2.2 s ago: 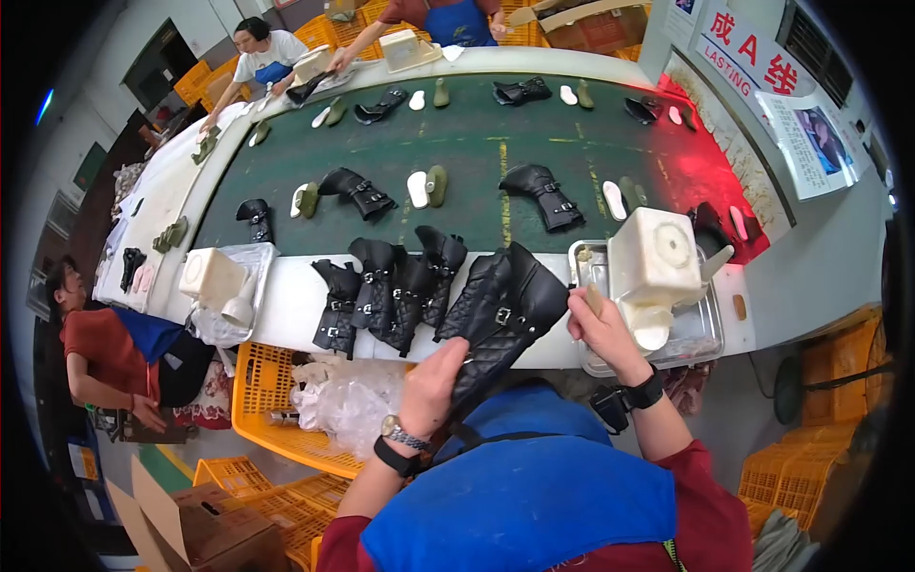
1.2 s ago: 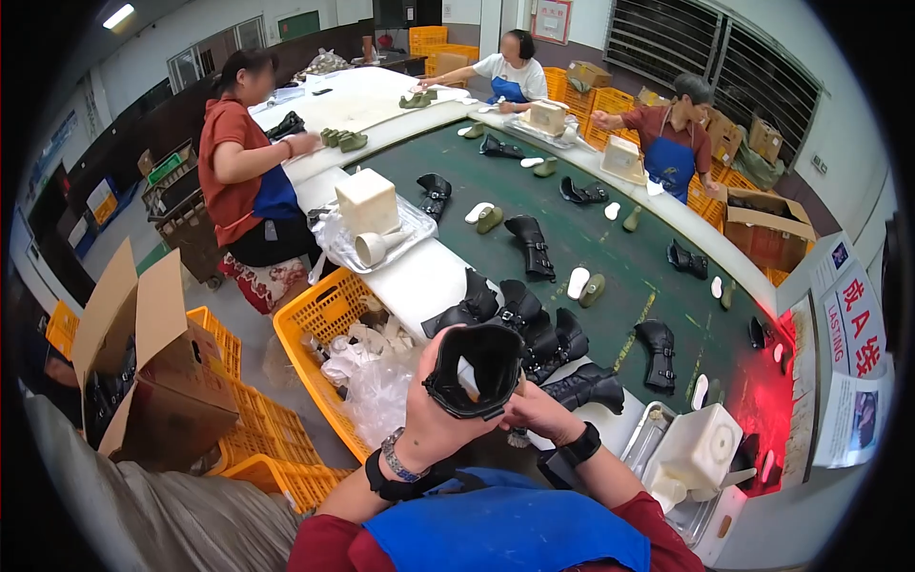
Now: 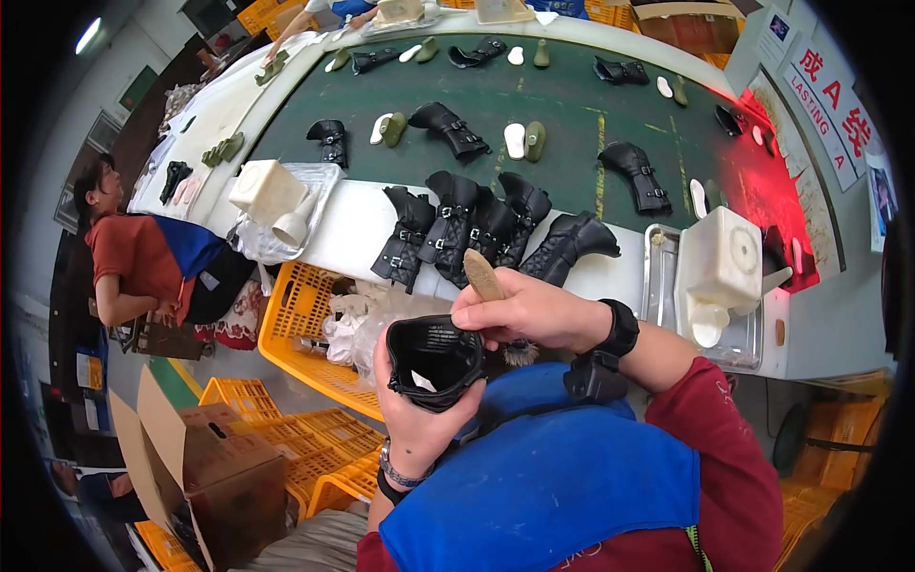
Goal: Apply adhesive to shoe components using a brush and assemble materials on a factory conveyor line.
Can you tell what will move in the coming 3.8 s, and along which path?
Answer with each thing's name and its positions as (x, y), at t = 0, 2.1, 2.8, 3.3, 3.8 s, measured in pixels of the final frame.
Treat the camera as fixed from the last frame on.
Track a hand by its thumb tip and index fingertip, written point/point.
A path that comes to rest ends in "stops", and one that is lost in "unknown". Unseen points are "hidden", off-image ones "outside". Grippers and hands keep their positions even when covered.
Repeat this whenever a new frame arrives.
black buckled boot upper: (433, 362) (643, 263) (723, 316) (662, 183) (657, 239)
wooden-handled glue brush: (489, 290) (706, 243) (755, 353) (757, 373) (706, 333)
left hand: (479, 385)/(403, 325) (617, 329)/(631, 258) (711, 401)/(733, 407) (640, 215)/(652, 200) (634, 255)/(644, 250)
right hand: (455, 319)/(455, 334) (690, 236)/(684, 222) (747, 337)/(747, 323) (757, 357)/(740, 358) (702, 327)/(698, 342)

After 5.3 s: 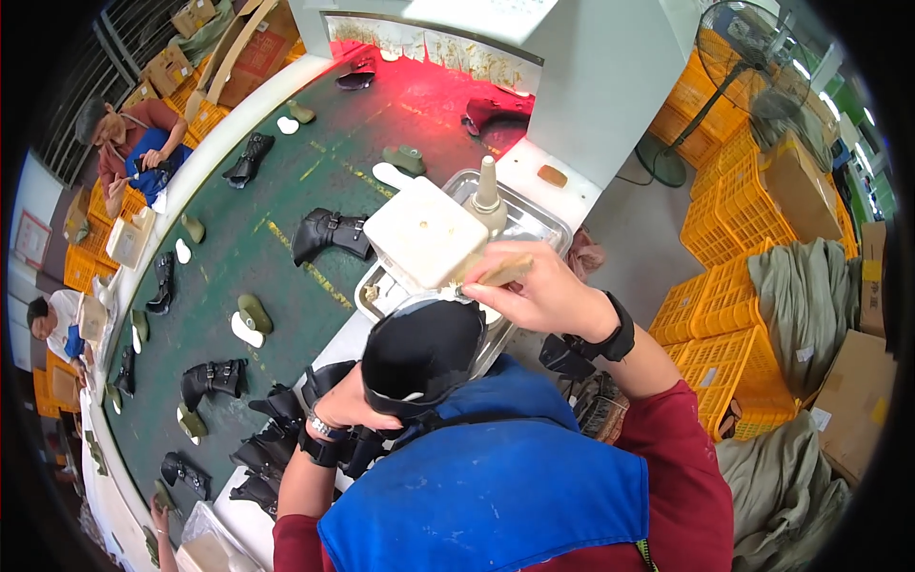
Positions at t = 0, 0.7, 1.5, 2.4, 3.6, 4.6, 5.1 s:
black buckled boot upper: (422, 357) (426, 351) (411, 345) (377, 335) (354, 343) (343, 355) (332, 359)
wooden-handled glue brush: (493, 276) (482, 263) (477, 264) (466, 299) (463, 279) (459, 286) (452, 316)
left hand: (397, 433)/(417, 350) (435, 413)/(389, 324) (416, 393)/(369, 328) (395, 374)/(344, 329) (378, 382)/(317, 342) (378, 393)/(319, 354) (371, 395)/(310, 357)
right hand: (473, 295)/(473, 288) (458, 282)/(464, 281) (453, 279)/(454, 280) (444, 306)/(442, 307) (448, 272)/(440, 279) (446, 280)/(436, 290) (436, 319)/(426, 321)

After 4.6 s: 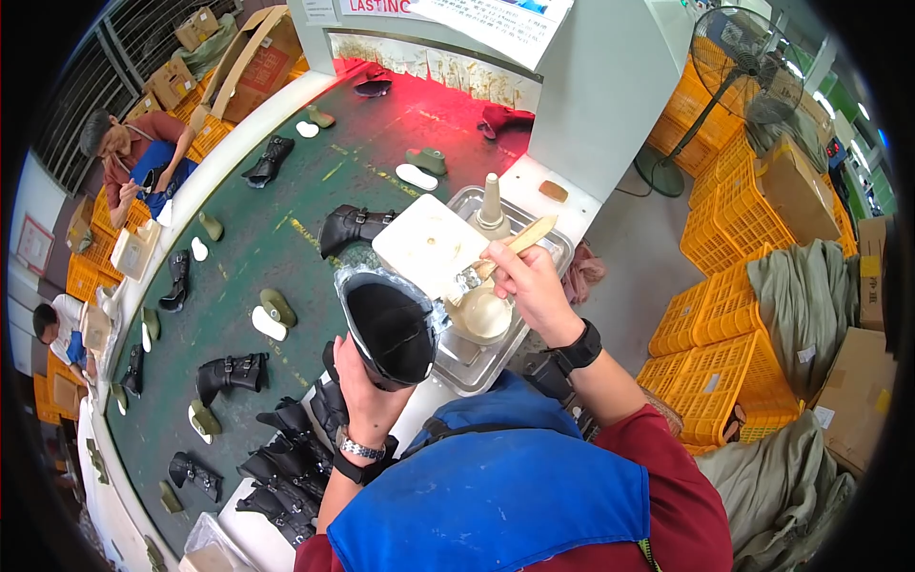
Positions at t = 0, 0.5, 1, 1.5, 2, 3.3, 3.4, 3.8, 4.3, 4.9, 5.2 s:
black buckled boot upper: (387, 327) (376, 331) (375, 332) (357, 370) (317, 365) (370, 356) (367, 359) (355, 367) (348, 386) (340, 368) (339, 361)
wooden-handled glue brush: (503, 255) (500, 279) (501, 281) (526, 280) (513, 302) (445, 330) (445, 336) (439, 383) (439, 383) (435, 388) (434, 369)
left hand: (420, 368)/(365, 323) (412, 369)/(355, 327) (409, 372)/(349, 329) (325, 365)/(345, 340) (268, 360)/(323, 329) (360, 370)/(333, 351) (363, 373)/(334, 355) (360, 374)/(330, 355) (343, 375)/(315, 355) (291, 377)/(318, 342) (355, 376)/(312, 342)
right hand: (492, 248)/(482, 260) (486, 282)/(474, 287) (488, 280)/(477, 287) (508, 284)/(507, 291) (502, 312)/(514, 318) (422, 353)/(428, 354) (420, 355)/(426, 350) (414, 391)/(417, 381) (418, 389)/(406, 393) (411, 399)/(405, 400) (416, 373)/(413, 366)

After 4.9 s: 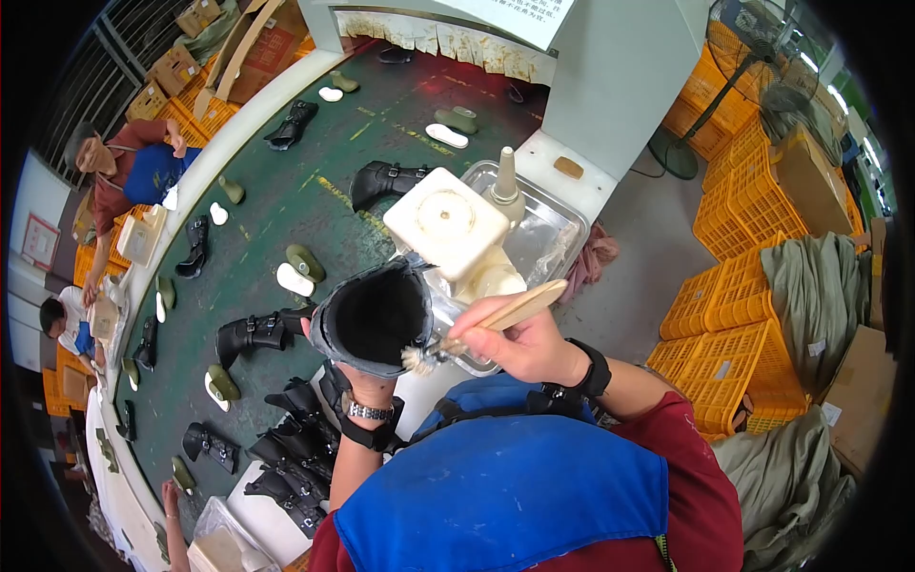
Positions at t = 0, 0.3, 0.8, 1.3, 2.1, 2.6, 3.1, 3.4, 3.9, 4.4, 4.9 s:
black buckled boot upper: (375, 317) (377, 305) (348, 302) (369, 325) (435, 369) (448, 377) (441, 380) (440, 380) (430, 378) (349, 368) (353, 349)
wooden-handled glue brush: (489, 322) (483, 306) (552, 231) (553, 230) (512, 248) (434, 287) (468, 254) (439, 279) (499, 256) (550, 253) (460, 273)
left hand: (321, 327)/(350, 290) (393, 322)/(349, 285) (380, 337)/(354, 289) (317, 319)/(367, 278) (375, 397)/(424, 323) (385, 394)/(437, 334) (378, 403)/(434, 335) (379, 401)/(433, 338) (370, 406)/(422, 337) (302, 378)/(364, 338) (303, 345)/(361, 325)
right hand: (464, 334)/(456, 337) (464, 312)/(461, 304) (539, 227)/(524, 228) (547, 220)/(529, 225) (485, 280)/(478, 273) (413, 321)/(412, 312) (446, 289)/(463, 284) (425, 313)/(438, 302) (477, 285)/(482, 287) (548, 247)/(528, 244) (443, 283)/(432, 265)

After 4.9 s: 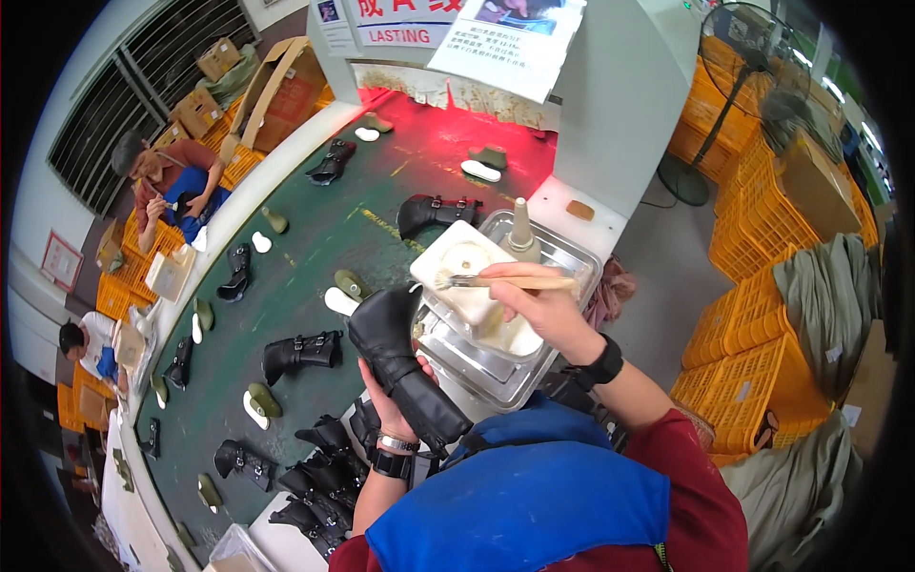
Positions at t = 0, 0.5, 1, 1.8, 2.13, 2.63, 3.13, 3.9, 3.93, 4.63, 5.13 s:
black buckled boot upper: (403, 365) (399, 369) (403, 378) (395, 382) (381, 350) (400, 344) (369, 348) (388, 362) (387, 363) (381, 367) (289, 415)
wooden-handled glue brush: (508, 282) (504, 291) (444, 368) (463, 328) (518, 326) (495, 363) (479, 377) (484, 341) (481, 343) (497, 319) (527, 300)
left hand: (355, 361)/(411, 342) (352, 365)/(407, 345) (358, 364)/(417, 348) (348, 368)/(416, 350) (403, 392)/(376, 341) (445, 374)/(372, 327) (418, 368)/(339, 338) (424, 378)/(366, 344) (425, 380)/(367, 346) (417, 385)/(370, 349) (363, 418)/(290, 399)
right hand: (495, 290)/(483, 276) (483, 293)/(480, 291) (442, 350)/(404, 316) (468, 336)/(444, 278) (493, 316)/(467, 279) (466, 378)/(435, 316) (483, 381)/(432, 341) (465, 344)/(466, 331) (463, 343)/(464, 334) (475, 323)/(475, 321) (528, 296)/(528, 302)

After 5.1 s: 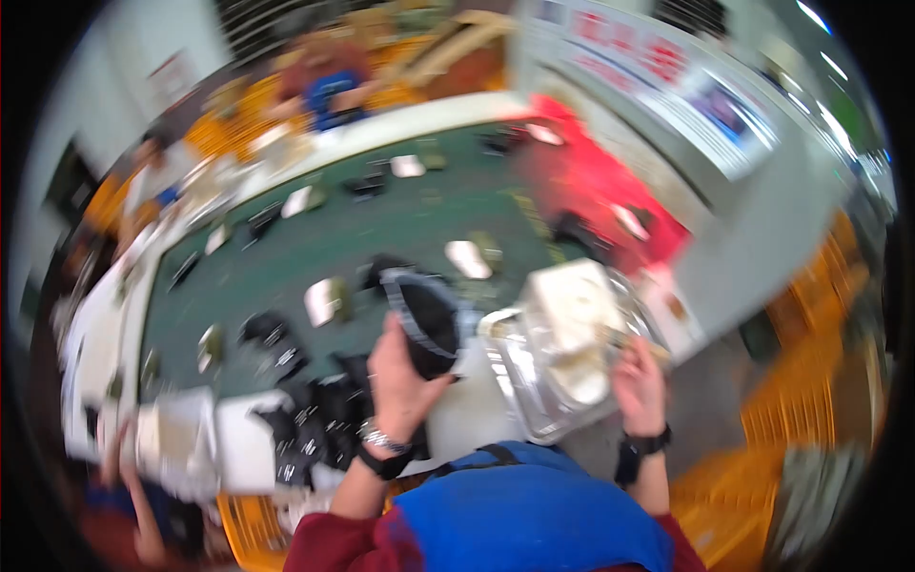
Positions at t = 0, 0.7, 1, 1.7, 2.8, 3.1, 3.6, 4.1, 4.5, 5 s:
black buckled boot upper: (426, 322) (212, 445) (227, 432) (182, 366) (183, 374) stops
wooden-handled glue brush: (636, 343) (549, 329) (532, 332) (514, 315) (626, 372) (660, 392) (584, 376) (565, 359) (601, 362) (624, 387)
black buckled boot upper: (483, 362) (483, 362) (483, 362) (483, 362) (393, 405) (431, 388) (593, 394) (556, 357) (533, 345) (471, 342)
left hand: (446, 367)/(395, 312) (227, 433)/(197, 425) (254, 429)/(212, 428) (215, 394)/(189, 391) (426, 412)/(398, 370) (423, 387)/(416, 362) (493, 405)/(515, 373) (520, 393)/(497, 328) (488, 385)/(469, 322) (417, 330)/(446, 315)
right hand: (639, 340)/(637, 345) (563, 323)/(554, 319) (544, 325)/(536, 321) (517, 309)/(513, 307) (627, 367)/(622, 360) (652, 380)/(642, 389) (569, 372)/(564, 358) (543, 349)/(542, 340) (592, 346)/(577, 355) (617, 377)/(617, 382)

